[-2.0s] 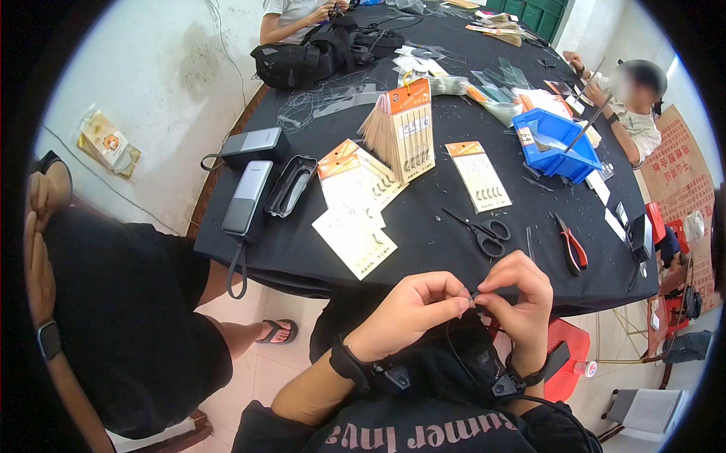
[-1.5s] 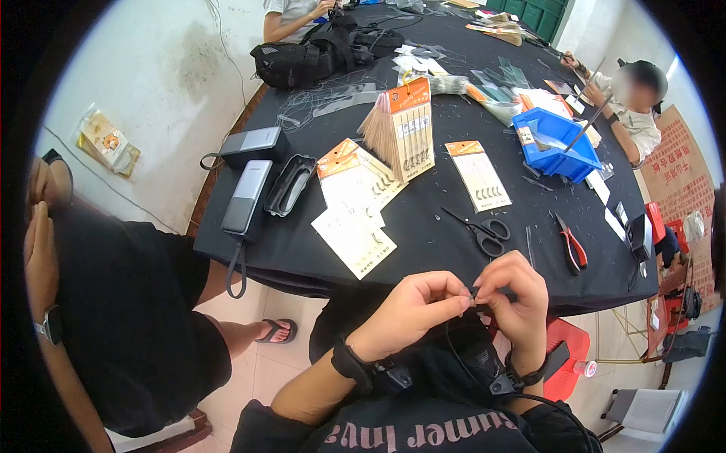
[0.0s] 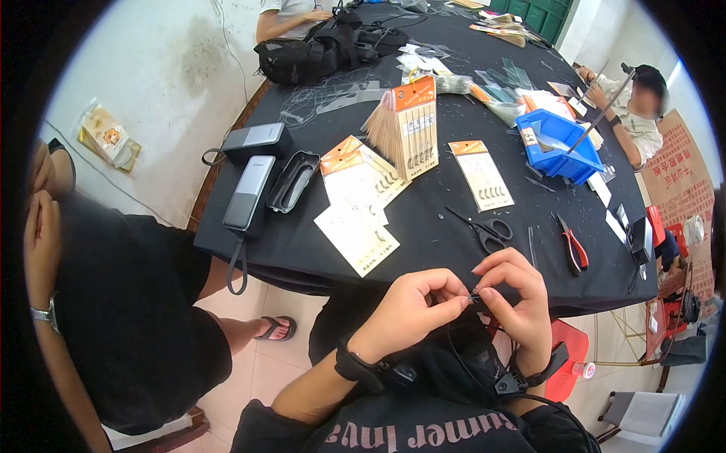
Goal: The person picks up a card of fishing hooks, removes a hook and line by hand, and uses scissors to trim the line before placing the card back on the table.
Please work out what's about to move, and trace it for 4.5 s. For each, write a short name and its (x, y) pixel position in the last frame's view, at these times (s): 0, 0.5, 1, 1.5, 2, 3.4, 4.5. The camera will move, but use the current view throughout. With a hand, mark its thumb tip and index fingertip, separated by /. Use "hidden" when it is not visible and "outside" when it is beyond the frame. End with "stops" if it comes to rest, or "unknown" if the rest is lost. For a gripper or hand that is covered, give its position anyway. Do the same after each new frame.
fishing hook with line: (472, 297) (471, 300) (474, 306) (477, 313) (480, 312) (484, 300) (478, 307)
left hand: (465, 303)/(461, 302) (465, 305)/(462, 304) (464, 310)/(461, 311) (470, 319)/(472, 318) (474, 315)/(475, 317) (477, 304)/(479, 305) (470, 309)/(470, 314)
right hand: (479, 294)/(485, 288) (478, 296)/(485, 291) (480, 310)/(478, 291) (476, 315)/(486, 303) (477, 312)/(490, 302) (485, 295)/(495, 293) (479, 311)/(482, 296)

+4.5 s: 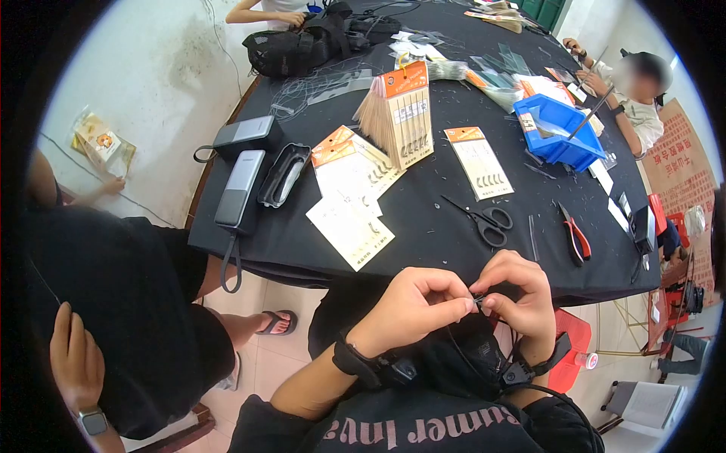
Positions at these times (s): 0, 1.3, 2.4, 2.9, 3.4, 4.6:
fishing hook with line: (476, 301) (473, 303) (459, 274) (450, 228) (450, 235) (451, 241)
red-handled pliers: (572, 228) (572, 228) (572, 228) (568, 225) (512, 234) (471, 258)
left hand: (469, 304)/(469, 308) (467, 306)/(465, 313) (448, 277)/(449, 279) (439, 233)/(444, 239) (440, 240)/(442, 246) (442, 248)/(440, 249)
right hand: (478, 306)/(480, 290) (474, 310)/(482, 294) (535, 257)/(541, 248) (573, 238)/(573, 248) (515, 267)/(512, 260) (478, 288)/(481, 277)

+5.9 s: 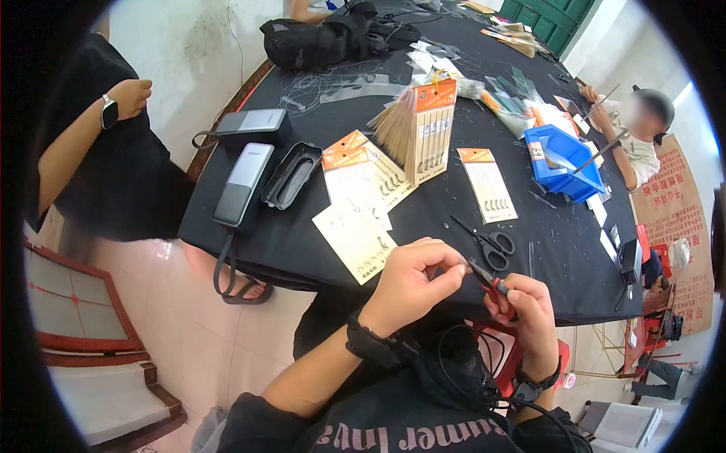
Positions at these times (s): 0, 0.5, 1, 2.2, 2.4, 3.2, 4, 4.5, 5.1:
fishing hook with line: (468, 265) (467, 267) (467, 267) (470, 274) (466, 276) (466, 264) (462, 251) stops
red-handled pliers: (496, 289) (494, 289) (494, 290) (503, 253) (485, 254) (484, 252) (497, 274) (490, 271) (485, 270)
left hand: (457, 270)/(457, 271) (456, 273)/(457, 274) (457, 274)/(457, 275) (462, 278)/(461, 282) (460, 279)/(456, 283) (463, 268)/(460, 266) (450, 257)/(451, 258) (453, 262)/(451, 261) (453, 264)/(451, 262)
right hand: (510, 292)/(503, 310) (516, 285)/(518, 306) (518, 281)/(514, 306) (481, 293)/(490, 265) (471, 286)/(480, 260) (479, 272)/(487, 258) (491, 305)/(497, 293) (486, 302)/(496, 293) (481, 305)/(492, 294)

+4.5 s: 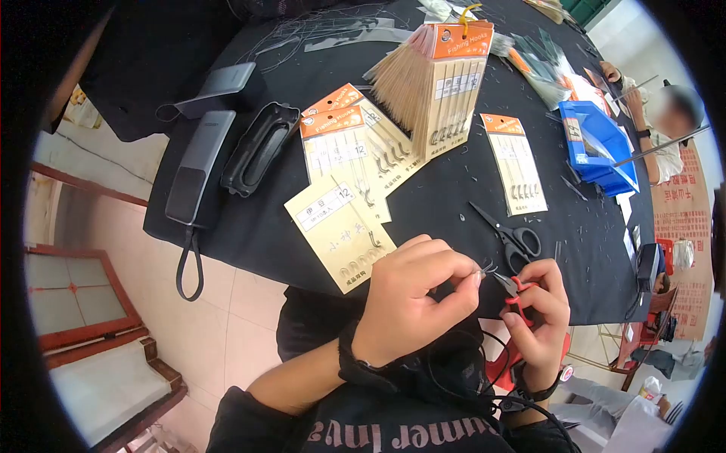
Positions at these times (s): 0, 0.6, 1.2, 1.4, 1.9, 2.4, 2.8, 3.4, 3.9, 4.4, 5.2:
fishing hook with line: (487, 270) (486, 271) (487, 273) (487, 273) (483, 281) (485, 278) (491, 284) (525, 284) (532, 288) (529, 285) (503, 270)
red-handled pliers: (515, 291) (510, 291) (509, 291) (507, 289) (515, 302) (515, 309) (521, 315) (543, 318) (550, 321) (547, 317) (523, 308)
left hand: (470, 279)/(468, 278) (469, 281)/(467, 280) (471, 282)/(471, 279) (472, 280)/(470, 280) (468, 281)/(465, 284) (471, 281)/(468, 285) (482, 289)/(478, 294) (519, 292)/(516, 291) (531, 293)/(529, 294) (528, 291)/(524, 291) (499, 277)/(496, 278)
right hand: (502, 321)/(514, 310) (496, 327)/(511, 312) (497, 319)/(512, 309) (502, 317)/(513, 308) (525, 324)/(525, 319) (522, 321)/(518, 340) (529, 320)/(515, 346) (555, 327)/(538, 352) (565, 325)/(567, 351) (560, 319)/(564, 348) (537, 304)/(508, 330)

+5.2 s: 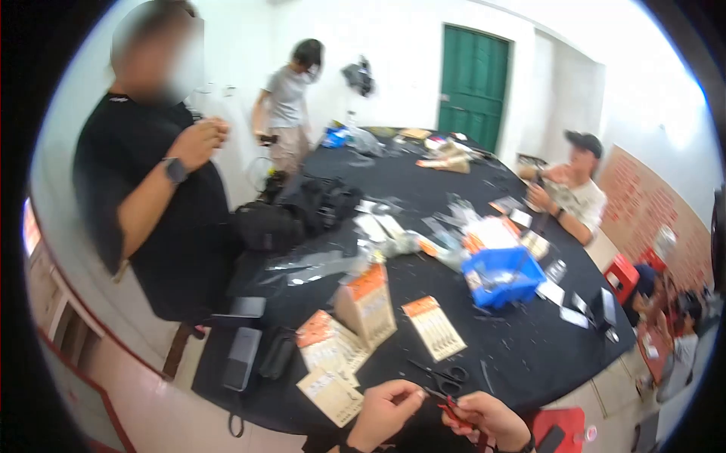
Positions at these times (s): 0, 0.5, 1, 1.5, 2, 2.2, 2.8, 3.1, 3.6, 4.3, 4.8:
red-handled pliers: (450, 405) (444, 405) (442, 408) (444, 407) (446, 406) (448, 404) (495, 361) (507, 360) stops
right hand: (459, 400)/(447, 421) (456, 405)/(445, 424) (454, 405)/(451, 425) (458, 402)/(475, 417) (460, 400)/(473, 418) (460, 400)/(464, 421) (495, 375)/(496, 378) (505, 371)/(512, 369) (501, 373)/(513, 362) (428, 406)/(430, 395) (430, 407)/(432, 400)

